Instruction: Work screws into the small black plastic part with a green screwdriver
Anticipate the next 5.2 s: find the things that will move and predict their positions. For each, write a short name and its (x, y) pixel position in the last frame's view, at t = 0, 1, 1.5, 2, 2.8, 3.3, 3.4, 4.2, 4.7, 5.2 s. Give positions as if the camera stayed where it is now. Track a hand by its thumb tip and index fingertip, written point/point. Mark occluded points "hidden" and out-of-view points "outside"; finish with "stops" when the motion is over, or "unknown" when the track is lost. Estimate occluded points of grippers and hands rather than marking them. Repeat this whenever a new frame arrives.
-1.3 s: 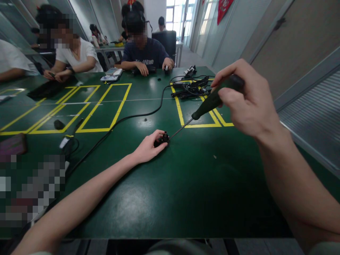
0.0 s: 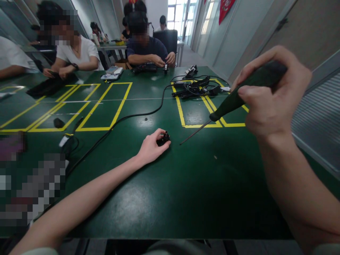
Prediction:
green-handled screwdriver: (231, 103) (232, 104) (214, 107) (214, 107) (211, 106) stops
left hand: (169, 143)/(167, 138) (170, 150)/(165, 132) (170, 148)/(165, 143) stops
right hand: (235, 81)/(238, 89) (239, 79)/(239, 89) (217, 91)/(221, 93) (214, 93)/(219, 95) (214, 86)/(215, 91) (216, 88)/(215, 90) (219, 84)/(218, 94) (207, 95)/(213, 88) (215, 88)/(216, 91) (216, 87)/(213, 91)

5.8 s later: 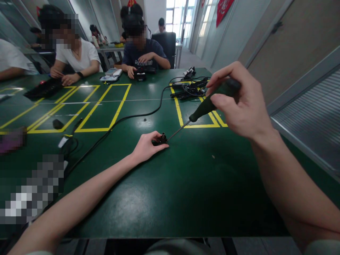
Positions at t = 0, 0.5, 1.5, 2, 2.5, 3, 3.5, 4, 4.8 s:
green-handled screwdriver: (206, 107) (205, 106) (222, 104) (213, 104) (203, 106) stops
left hand: (168, 146)/(163, 142) (169, 146)/(163, 143) (165, 150)/(168, 136) (166, 145)/(166, 137) stops
right hand: (206, 91)/(209, 93) (210, 99)/(209, 93) (230, 93)/(229, 90) (222, 89)/(223, 90) (208, 95)/(210, 93) (201, 93)/(209, 91) (199, 94)/(208, 97) (200, 96)/(204, 92) (205, 94)/(207, 93)

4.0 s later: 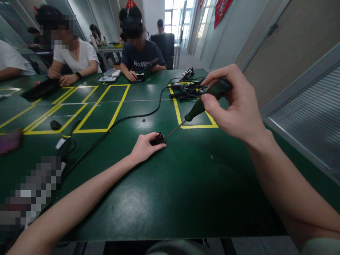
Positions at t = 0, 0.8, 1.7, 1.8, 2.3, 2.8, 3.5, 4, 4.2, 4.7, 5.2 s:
green-handled screwdriver: (200, 106) (201, 107) (198, 106) (198, 107) (199, 106) (201, 109) (206, 108) (219, 108) (211, 111) (202, 116) (200, 117)
small black plastic housing: (157, 140) (157, 139) (157, 139) (157, 139) (157, 140) (157, 140) (156, 139) (156, 139) (158, 137) (159, 135) (153, 127)
left hand: (166, 146)/(164, 140) (166, 145)/(163, 139) (165, 144)/(163, 139) (165, 144)/(162, 139) (165, 144)/(163, 139) (165, 144)/(163, 139) (164, 141)/(163, 139) (165, 145)/(163, 135) (161, 141)/(162, 133) (160, 137)/(162, 133) (153, 126)/(152, 123)
right hand: (198, 97)/(202, 93) (203, 95)/(205, 94) (197, 97)/(204, 95) (196, 99)/(203, 94) (197, 100)/(204, 95) (197, 96)/(206, 97) (213, 96)/(216, 98) (223, 92)/(225, 96) (211, 98)/(216, 100) (199, 106)/(204, 104) (198, 106)/(202, 105)

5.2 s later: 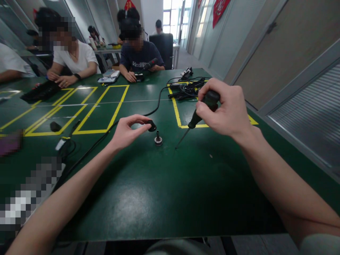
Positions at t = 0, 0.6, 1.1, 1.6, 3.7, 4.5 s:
small black plastic housing: (152, 127) (148, 139) (149, 141) (150, 141) (93, 124) (84, 110)
round black stemmed piece with pale ring: (158, 140) (158, 140) (158, 140) (158, 139) (99, 120) (102, 123)
left hand: (151, 126)/(151, 123) (148, 141)/(149, 138) (129, 111)/(136, 123) (160, 150)/(160, 136) (99, 126)/(97, 127) (90, 112)/(85, 108)

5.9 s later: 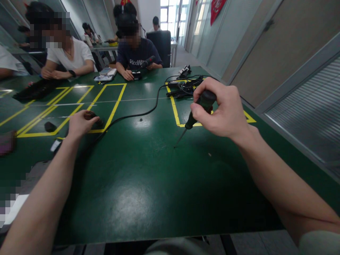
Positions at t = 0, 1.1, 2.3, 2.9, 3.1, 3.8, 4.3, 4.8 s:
green-handled screwdriver: (194, 117) (194, 117) (193, 117) (198, 107) (201, 103) (196, 103) (197, 103) (202, 104)
small black plastic housing: (90, 116) (94, 119) (155, 139) (158, 142) stops
round black stemmed piece with pale ring: (99, 124) (99, 124) (159, 138) (161, 140) stops
left hand: (99, 117)/(94, 115) (103, 122)/(96, 120) (163, 145)/(159, 140) (167, 148)/(161, 143) stops
right hand: (190, 108)/(195, 105) (191, 108)/(196, 105) (184, 110)/(193, 106) (195, 88)/(196, 98) (202, 81)/(199, 95) (189, 95)/(205, 79) (201, 90)/(195, 78) (204, 81)/(196, 79)

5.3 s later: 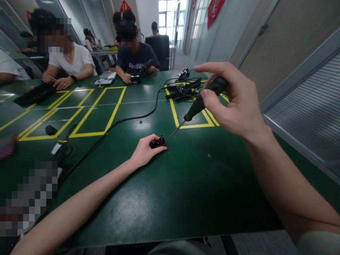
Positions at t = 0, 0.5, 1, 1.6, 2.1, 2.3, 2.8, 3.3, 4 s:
right hand: (198, 92)/(192, 77) (198, 97)/(192, 83) (203, 89)/(196, 85) (213, 86)/(192, 84) (195, 92)/(194, 89) (195, 99)/(192, 82) (206, 90)/(194, 92) (196, 93)/(201, 96) (202, 95)/(197, 89)

